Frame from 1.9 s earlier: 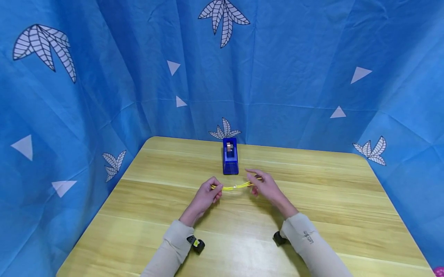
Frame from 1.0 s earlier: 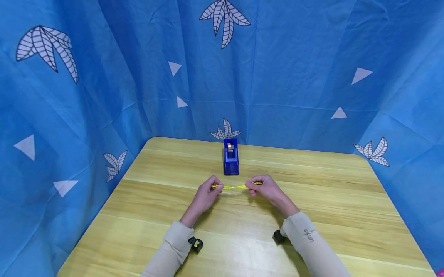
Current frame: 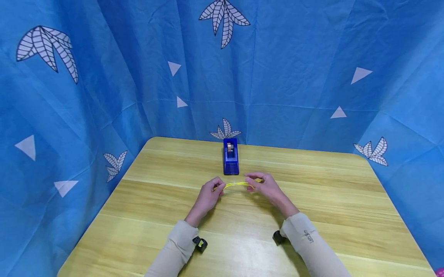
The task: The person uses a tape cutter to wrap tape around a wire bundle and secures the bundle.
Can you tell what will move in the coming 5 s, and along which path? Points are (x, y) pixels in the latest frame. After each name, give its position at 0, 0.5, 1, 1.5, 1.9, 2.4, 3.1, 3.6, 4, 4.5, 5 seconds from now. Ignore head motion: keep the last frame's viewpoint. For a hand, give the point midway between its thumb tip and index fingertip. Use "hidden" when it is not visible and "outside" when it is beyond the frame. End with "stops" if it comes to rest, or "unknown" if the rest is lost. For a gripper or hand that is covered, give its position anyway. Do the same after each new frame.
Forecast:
left hand: (226, 186) (227, 186) (226, 184) (225, 185) (225, 182) (225, 180) (224, 180) stops

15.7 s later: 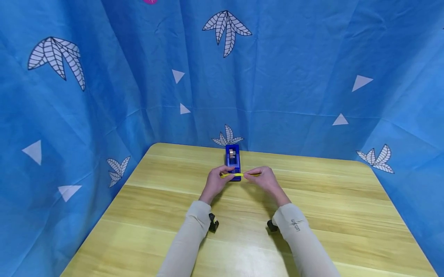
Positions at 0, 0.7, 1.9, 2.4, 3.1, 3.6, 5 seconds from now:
left hand: (236, 171) (236, 171) (236, 171) (235, 171) (234, 180) stops
right hand: (245, 175) (236, 173) (236, 174) (237, 175) (242, 177) (240, 177) (240, 180)

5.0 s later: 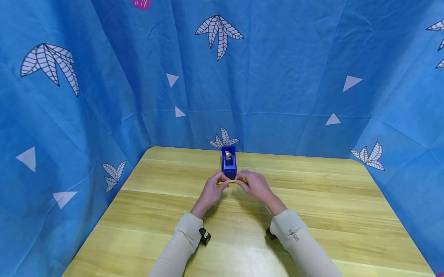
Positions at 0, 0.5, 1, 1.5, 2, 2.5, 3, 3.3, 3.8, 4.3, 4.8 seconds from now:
yellow wire bundle: (233, 181) (233, 181) (235, 181) (237, 181) (239, 180) (240, 180) (242, 179) (244, 178) (250, 177) (254, 175) (257, 175)
left hand: (230, 181) (231, 181) (232, 181) (232, 181) (230, 180) (231, 181) (232, 179) (232, 178) (234, 176) (241, 173) (244, 175)
right hand: (237, 181) (237, 182) (240, 181) (246, 182) (248, 178) (249, 179) (251, 178) (254, 177) (262, 175) (267, 173) (270, 173)

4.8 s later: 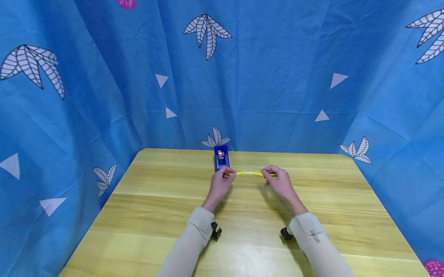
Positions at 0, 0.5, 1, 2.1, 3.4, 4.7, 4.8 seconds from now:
yellow wire bundle: (250, 173) (250, 175) (251, 179) (251, 184) stops
left hand: (237, 173) (238, 175) (240, 179) (239, 184) stops
right hand: (263, 171) (262, 172) (263, 176) (262, 185) stops

